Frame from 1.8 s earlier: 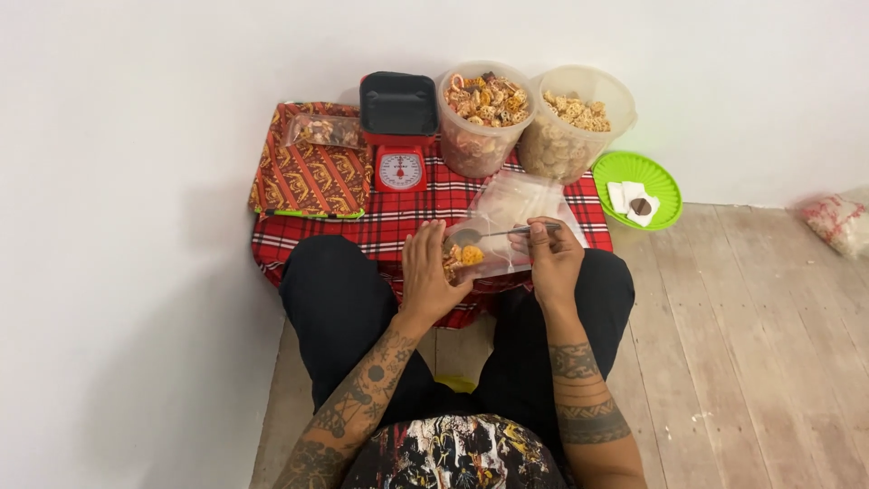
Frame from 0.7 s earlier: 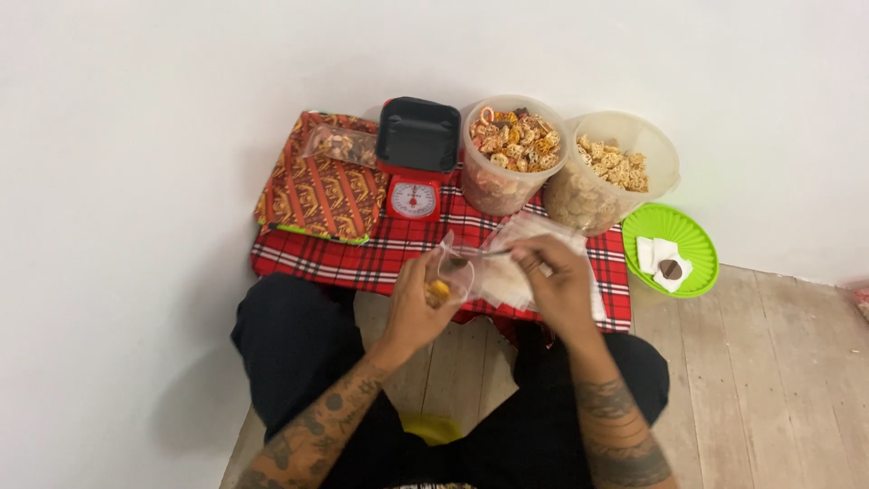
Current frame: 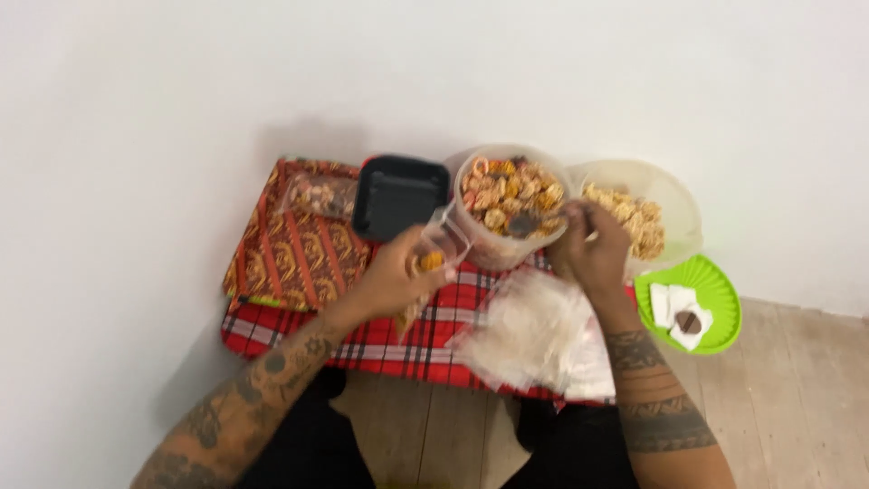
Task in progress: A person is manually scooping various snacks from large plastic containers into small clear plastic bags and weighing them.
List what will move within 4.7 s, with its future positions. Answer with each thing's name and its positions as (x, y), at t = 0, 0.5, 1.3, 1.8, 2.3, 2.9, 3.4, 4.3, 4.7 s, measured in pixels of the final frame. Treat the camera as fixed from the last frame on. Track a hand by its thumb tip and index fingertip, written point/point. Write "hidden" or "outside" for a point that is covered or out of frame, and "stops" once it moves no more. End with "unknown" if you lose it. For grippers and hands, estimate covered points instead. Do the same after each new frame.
clear zip bag of mixed snacks: (430, 265) (444, 281) (430, 295) (431, 294) (435, 292) (440, 290) (443, 289) stops
metal spoon: (550, 216) (537, 225) (558, 214) (571, 213) (580, 229) (544, 250) (491, 270) (480, 275) (480, 270)
left hand: (456, 277)/(445, 238) (466, 303)/(462, 263) (455, 319)/(440, 286) (467, 309)/(443, 277) (464, 306)/(442, 274) (462, 317)/(451, 263) stops
right hand: (569, 206)/(562, 210) (544, 216)/(540, 218) (592, 202)/(587, 203) (618, 206)/(610, 203) (631, 218)/(620, 214) (587, 227)/(578, 227) (502, 271)/(499, 258) (513, 264)/(508, 245) (511, 260)/(509, 244)

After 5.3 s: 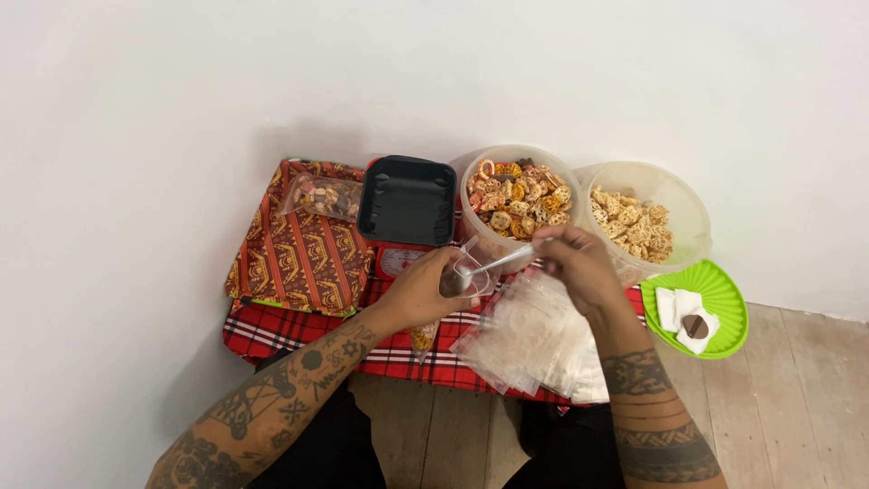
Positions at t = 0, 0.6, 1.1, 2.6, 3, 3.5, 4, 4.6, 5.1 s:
clear zip bag of mixed snacks: (452, 284) (445, 290) (446, 292) (407, 234) (409, 165) (409, 161) (394, 174) (398, 182) (398, 182)
metal spoon: (500, 261) (561, 210) (546, 234) stops
left hand: (475, 304)/(464, 260) (470, 306)/(457, 262) (471, 313)/(463, 266) (450, 238)/(387, 191) (415, 197)/(376, 157) (410, 196)/(380, 161) (400, 206)/(371, 173) (437, 314)/(437, 310) (430, 355)/(424, 333)
right hand: (538, 248)/(536, 231) (622, 212)/(622, 201) (575, 235)/(576, 233) (410, 309)/(424, 253) (425, 220)/(437, 181) (424, 221)/(439, 174) (485, 210)/(483, 185) (544, 282)/(538, 286) (507, 321)/(510, 312)

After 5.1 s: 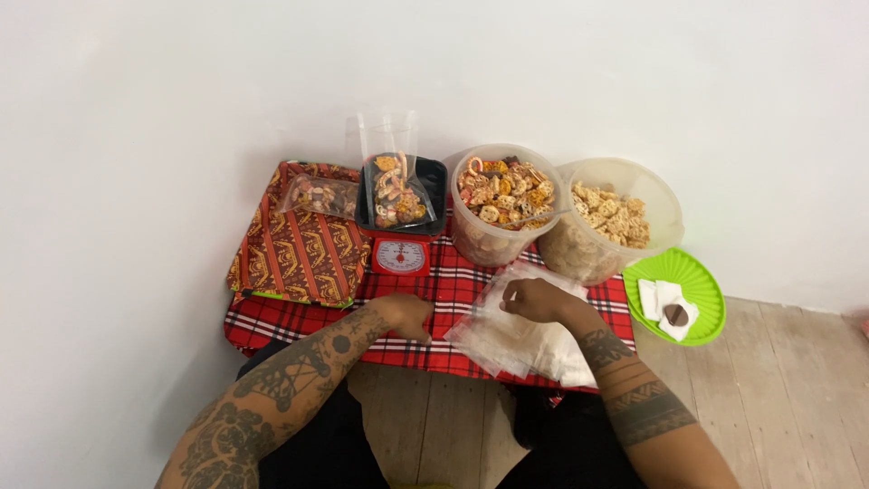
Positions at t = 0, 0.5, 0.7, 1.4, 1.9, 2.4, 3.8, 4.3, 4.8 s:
clear zip bag of mixed snacks: (394, 174) (394, 174) (394, 174) (394, 174) (394, 174) (399, 174) (442, 191) (457, 208) (476, 202)
left hand: (429, 343)/(422, 323) (431, 331)/(430, 308) (436, 337)/(436, 311) (424, 350)/(458, 344) (446, 240)/(442, 230) (388, 194)/(370, 177) (460, 239)/(442, 205) (467, 248)/(457, 218) (452, 228)/(453, 229)
right hand: (503, 309)/(505, 302) (514, 301)/(513, 299) (503, 307)/(503, 303) (520, 335)/(488, 332) (507, 227)/(503, 243) (435, 194)/(437, 182) (480, 214)/(474, 211) (485, 226)/(483, 216) (498, 216)/(496, 209)

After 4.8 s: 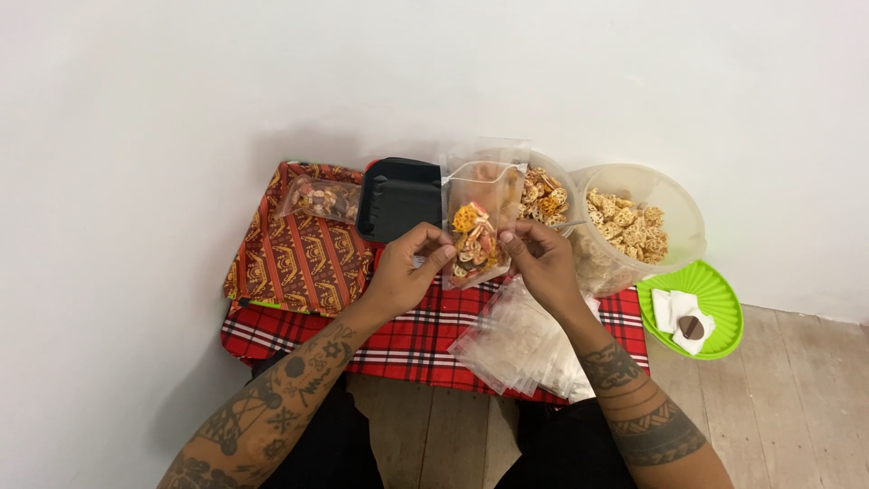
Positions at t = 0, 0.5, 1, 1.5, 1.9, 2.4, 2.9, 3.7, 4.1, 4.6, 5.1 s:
clear zip bag of mixed snacks: (479, 220) (479, 225) (462, 228) (431, 243) (423, 243) (420, 247) (383, 230) (389, 235) (416, 251) stops
metal spoon: (557, 225) (557, 225) (557, 225) (557, 225) (557, 225) (557, 225) (557, 225) (557, 225) (521, 227) (529, 232) (531, 230)
left hand: (454, 247)/(454, 247) (450, 247)/(451, 254) (441, 234)/(440, 219) (472, 263)/(405, 195) (448, 256)/(402, 195) (464, 259)/(400, 197) (380, 212)/(387, 196) (379, 206)/(392, 187) (431, 240)/(420, 197) stops
right hand: (502, 234)/(500, 225) (512, 229)/(506, 228) (495, 245)/(491, 236) (453, 280)/(453, 287) (451, 286)/(443, 269) (445, 280)/(430, 285) (520, 231)/(512, 230) (574, 223)/(580, 210) (539, 217)/(534, 224) (550, 217)/(546, 219) (549, 227)/(546, 215)

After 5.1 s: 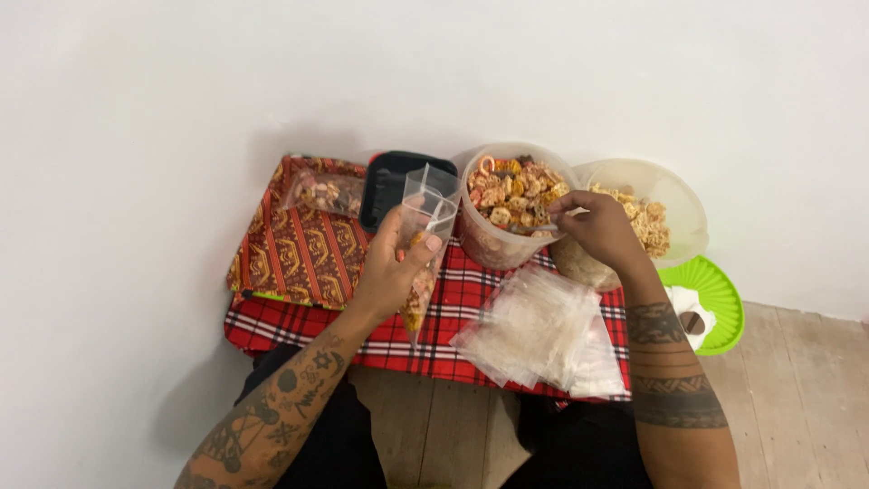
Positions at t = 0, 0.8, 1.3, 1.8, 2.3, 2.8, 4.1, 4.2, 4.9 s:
clear zip bag of mixed snacks: (425, 249) (368, 224) (388, 238) (387, 236) (399, 229) (410, 236) (419, 260) stops
metal spoon: (546, 227) (551, 219) (545, 221) (556, 218) (564, 206) (563, 203) (563, 196) (569, 196) (558, 210)
left hand: (441, 243)/(426, 198) (339, 183)/(382, 174) (389, 209)/(401, 189) (378, 198)/(404, 193) (419, 222)/(406, 181) (439, 239)/(412, 188) (450, 271)/(431, 214) (448, 271)/(431, 219) (447, 273)/(426, 221)
right hand: (556, 224)/(552, 212) (548, 213)/(543, 211) (535, 212)/(531, 216) (564, 208)/(557, 210) (596, 196)/(586, 194) (576, 187)/(569, 190) (591, 188)/(581, 185) (598, 189)/(588, 186) (558, 191)/(560, 208)

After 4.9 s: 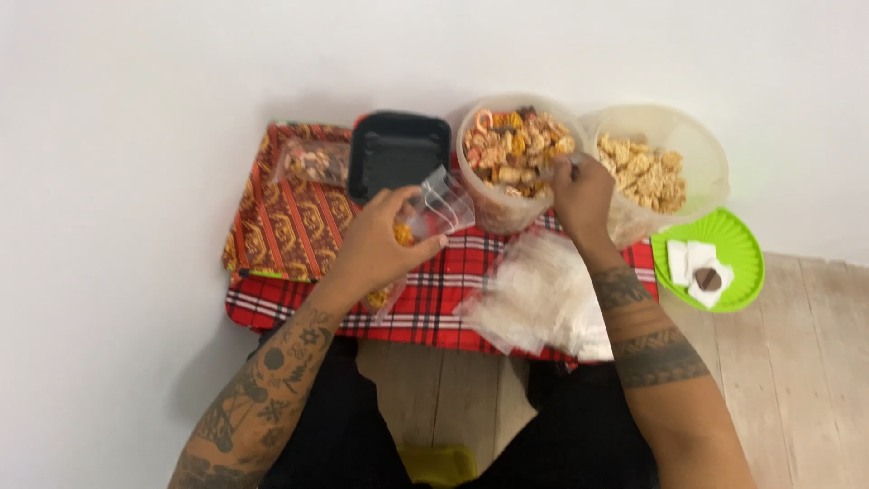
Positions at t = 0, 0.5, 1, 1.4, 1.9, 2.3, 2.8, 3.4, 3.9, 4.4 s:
clear zip bag of mixed snacks: (411, 238) (411, 241) (414, 240) (415, 241) (417, 243) (415, 230) (424, 247) (432, 247) (435, 238) (449, 258)
metal spoon: (547, 174) (568, 158) (533, 165) (529, 171) (522, 168) (530, 162) (555, 160) (479, 204) (474, 201) (482, 215)
left hand: (440, 247)/(417, 194) (433, 250)/(417, 199) (433, 249)/(419, 196) (434, 249)/(420, 199) (438, 250)/(422, 201) (432, 211)/(434, 182) (451, 256)/(431, 209) (455, 255)/(444, 203) (467, 263)/(439, 192) (431, 302)/(445, 257)
right hand: (559, 156)/(561, 174) (604, 145)/(592, 147) (552, 156)/(544, 157) (561, 160)/(551, 160) (532, 161)/(527, 164) (563, 152)/(553, 153) (597, 146)/(587, 146) (513, 180)/(503, 180) (500, 179)/(487, 176) (507, 193)/(499, 188)

